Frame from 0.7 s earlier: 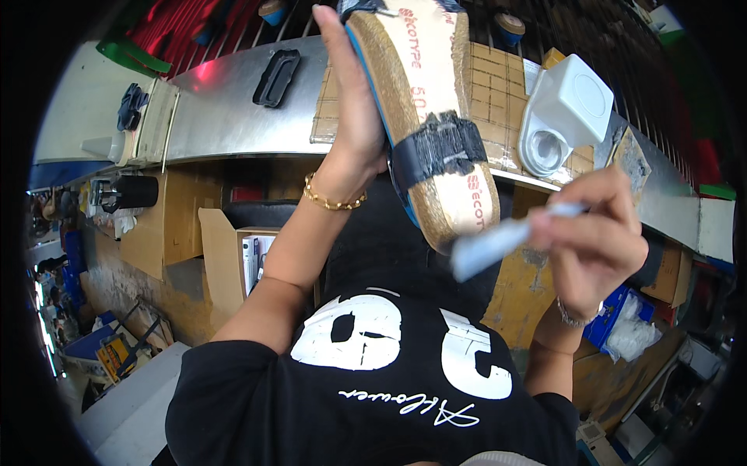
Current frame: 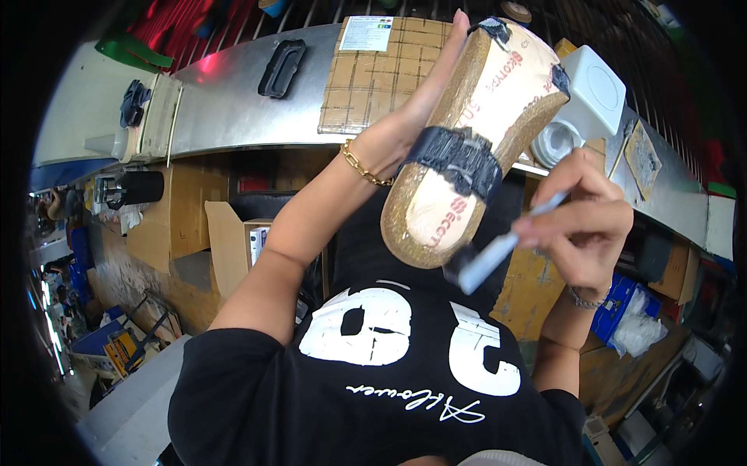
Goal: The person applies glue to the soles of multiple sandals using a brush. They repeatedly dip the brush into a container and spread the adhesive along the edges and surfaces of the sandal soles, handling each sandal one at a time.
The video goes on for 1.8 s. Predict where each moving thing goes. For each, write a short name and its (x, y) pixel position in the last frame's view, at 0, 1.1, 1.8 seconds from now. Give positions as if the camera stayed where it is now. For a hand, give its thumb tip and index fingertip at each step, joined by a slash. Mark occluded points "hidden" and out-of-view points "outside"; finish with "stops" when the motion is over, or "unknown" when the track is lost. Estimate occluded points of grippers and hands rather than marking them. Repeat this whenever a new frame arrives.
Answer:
sandal with tan sole and dark straps: (476, 137) (405, 97) (559, 68)
light blue glue brush: (504, 245) (569, 149) hidden
left hand: outside/(518, 35) (364, 10)/(441, 38) outside
right hand: (522, 235)/(525, 217) (588, 187)/(586, 168) (553, 239)/(566, 142)

